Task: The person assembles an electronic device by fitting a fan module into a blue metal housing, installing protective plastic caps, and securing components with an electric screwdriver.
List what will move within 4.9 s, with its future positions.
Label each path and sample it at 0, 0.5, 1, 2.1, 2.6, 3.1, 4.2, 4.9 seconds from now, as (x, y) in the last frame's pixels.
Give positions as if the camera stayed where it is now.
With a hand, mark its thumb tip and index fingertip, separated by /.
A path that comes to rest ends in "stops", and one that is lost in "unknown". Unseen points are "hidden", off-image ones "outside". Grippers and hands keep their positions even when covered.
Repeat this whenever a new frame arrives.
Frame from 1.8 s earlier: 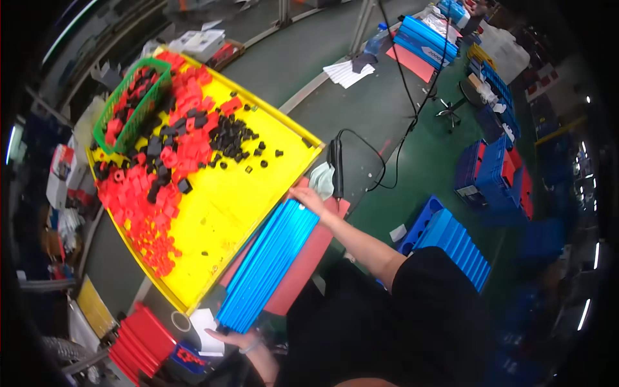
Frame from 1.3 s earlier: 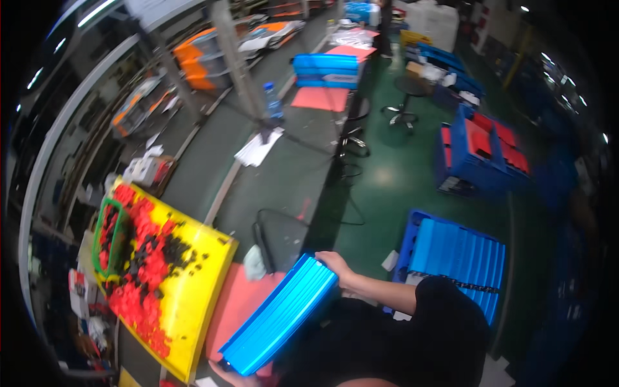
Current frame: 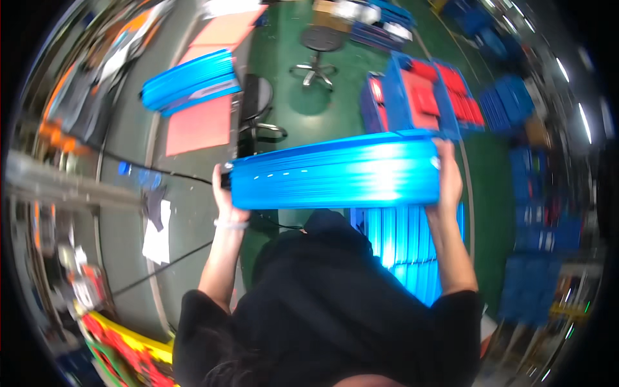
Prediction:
blue metal inverter housing: (334, 174) (245, 0) (204, 26) (185, 51) stops
left hand: (216, 166)/(236, 164) (158, 28)/(185, 21) (140, 56)/(159, 55) (126, 54)/(133, 61) (248, 161)/(238, 161) (405, 315)/(406, 312) (393, 278)/(397, 274) (396, 292)/(397, 290)
right hand: (447, 144)/(425, 147) (405, 12)/outside (276, 21)/(266, 25) (263, 56)/(259, 62) (289, 136)/(293, 137) (245, 265)/(249, 258) (337, 356)/(333, 356) (351, 324)/(344, 319)

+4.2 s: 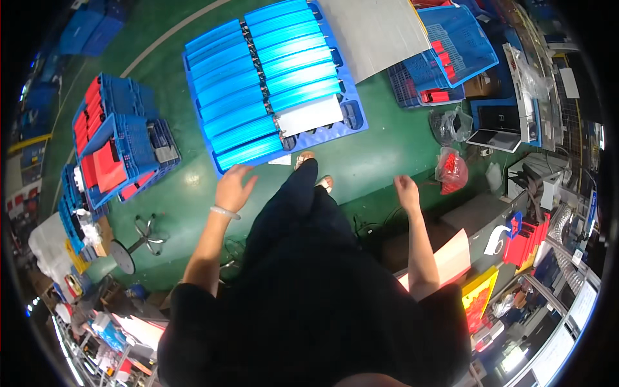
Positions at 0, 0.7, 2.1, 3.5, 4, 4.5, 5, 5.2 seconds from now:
blue metal inverter housing with twin fans: (305, 94) (305, 94) (303, 101) (347, 118) (393, 157) (481, 225) (469, 293) (452, 302)
left hand: (254, 178)/(250, 170) (290, 125)/(289, 121) (309, 87)/(304, 87) (336, 115)/(337, 111) (393, 138)/(393, 133) (490, 163)/(488, 164) (490, 266)/(486, 271) (475, 286)/(470, 292)
right hand: (394, 178)/(396, 178) (357, 144)/(354, 152) (331, 101)/(324, 101) (374, 130)/(363, 125) (416, 140)/(407, 138) (492, 232)/(485, 223) (435, 333)/(439, 322) (418, 344)/(425, 335)

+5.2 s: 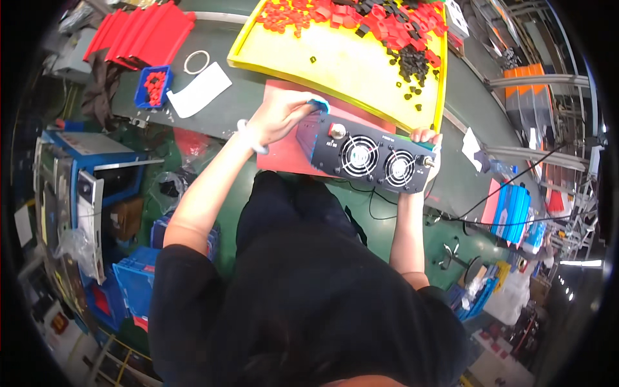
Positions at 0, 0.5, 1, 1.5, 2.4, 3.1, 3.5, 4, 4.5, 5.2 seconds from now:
blue metal inverter housing with twin fans: (368, 153) (369, 116) (367, 102) (373, 103) stops
red plastic terminal cap: hidden hidden hidden hidden hidden (317, 21) (315, 21) (306, 15) (340, 38) (344, 29)
black plastic terminal cap: (363, 30) (363, 30) (363, 30) (363, 30) (371, 78) (375, 79) stops
left hand: (310, 107)/(321, 104) (302, 79)/(299, 81) (287, 67)/(293, 58) (283, 65)/(305, 70) (280, 39)/(297, 49) (315, 21)/(318, 15) (315, 22)/(318, 17) (307, 13)/(299, 11) (334, 28)/(341, 29) (347, 37)/(353, 23)
right hand: (441, 137)/(427, 141) (427, 106)/(417, 106) (408, 94)/(391, 97) (377, 42)/(377, 38) (366, 81)/(364, 74) (370, 82)/(369, 76) (370, 86)/(369, 81) (375, 76)/(374, 74) (353, 37)/(344, 37) (352, 48)/(341, 50)

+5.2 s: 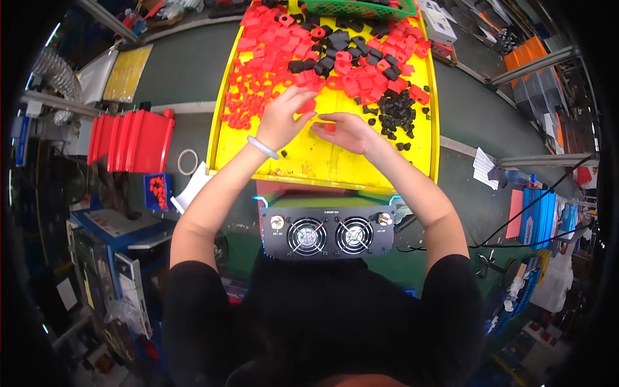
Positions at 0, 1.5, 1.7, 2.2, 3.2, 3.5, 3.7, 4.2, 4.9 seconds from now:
red plastic terminal cap: (306, 104) (290, 127) (291, 127) (291, 127) (292, 125) (290, 125) (286, 126) (245, 159) (269, 206)
black plastic terminal cap: (358, 146) (358, 146) (358, 146) (357, 143) (360, 140) (351, 139) (349, 142) (356, 134) (390, 201)
left hand: (311, 113)/(313, 95) (294, 129)/(294, 121) (295, 130)/(293, 125) (293, 132)/(294, 121) (289, 134)/(282, 112) (293, 133)/(293, 112) (290, 134)/(289, 115) (250, 166)/(239, 146) (268, 212)/(266, 191)
right hand: (326, 114)/(316, 117) (376, 129)/(374, 124) (374, 135)/(372, 128) (356, 145)/(360, 141) (371, 148)/(380, 129) (356, 147)/(366, 127) (346, 149)/(360, 129) (357, 142)/(358, 129) (399, 208)/(402, 191)

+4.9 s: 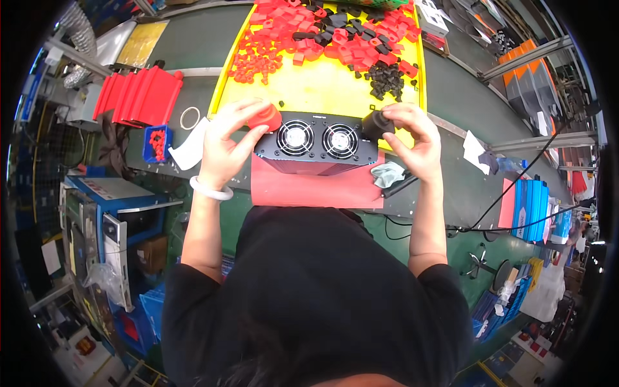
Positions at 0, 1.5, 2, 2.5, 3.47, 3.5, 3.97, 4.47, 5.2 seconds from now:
red plastic terminal cap: (265, 118) (258, 123) (264, 115) (280, 116) (281, 117) (281, 117) (280, 117) (282, 116) (269, 116)
black electric screwdriver: (401, 185) (401, 184) (435, 193) (477, 153) (251, 34) (250, 33) (215, 33) (385, 2) (481, 102)
left hand: (263, 128)/(264, 103) (258, 133)/(246, 108) (261, 129)/(251, 104) (276, 131)/(267, 104) (281, 131)/(274, 104) (281, 131)/(274, 104) (281, 131)/(274, 105) (278, 131)/(273, 105) (372, 136)/(387, 82)
right hand: (386, 137)/(387, 115) (406, 172)/(410, 183) (457, 195)/(450, 187) (538, 192)/(530, 127) (271, 35)/outside (270, 34)/outside (239, 43)/outside unknown

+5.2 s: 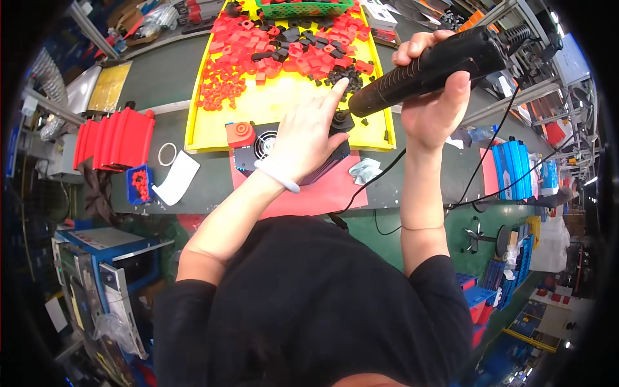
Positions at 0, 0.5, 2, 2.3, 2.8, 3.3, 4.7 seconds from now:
black electric screwdriver: (426, 72) (407, 57) (438, 48) (532, 99) (404, 166) stops
pale blue-green wiping cloth: (365, 171) (365, 171) (365, 171) (365, 171) (365, 171) (363, 174) (332, 143)
left hand: (340, 134)/(343, 81) (335, 134)/(329, 80) (336, 134)/(328, 92) (334, 135)/(325, 87) (206, 127)/(187, 106) (186, 145)/(189, 131) (241, 145)/(233, 111)
right hand: (464, 78)/(437, 35) (448, 77)/(420, 27) (436, 33)/(454, 0) (550, 80)/(551, 72) (397, 160)/(410, 150) (361, 186)/(365, 176) (346, 174)/(348, 151)

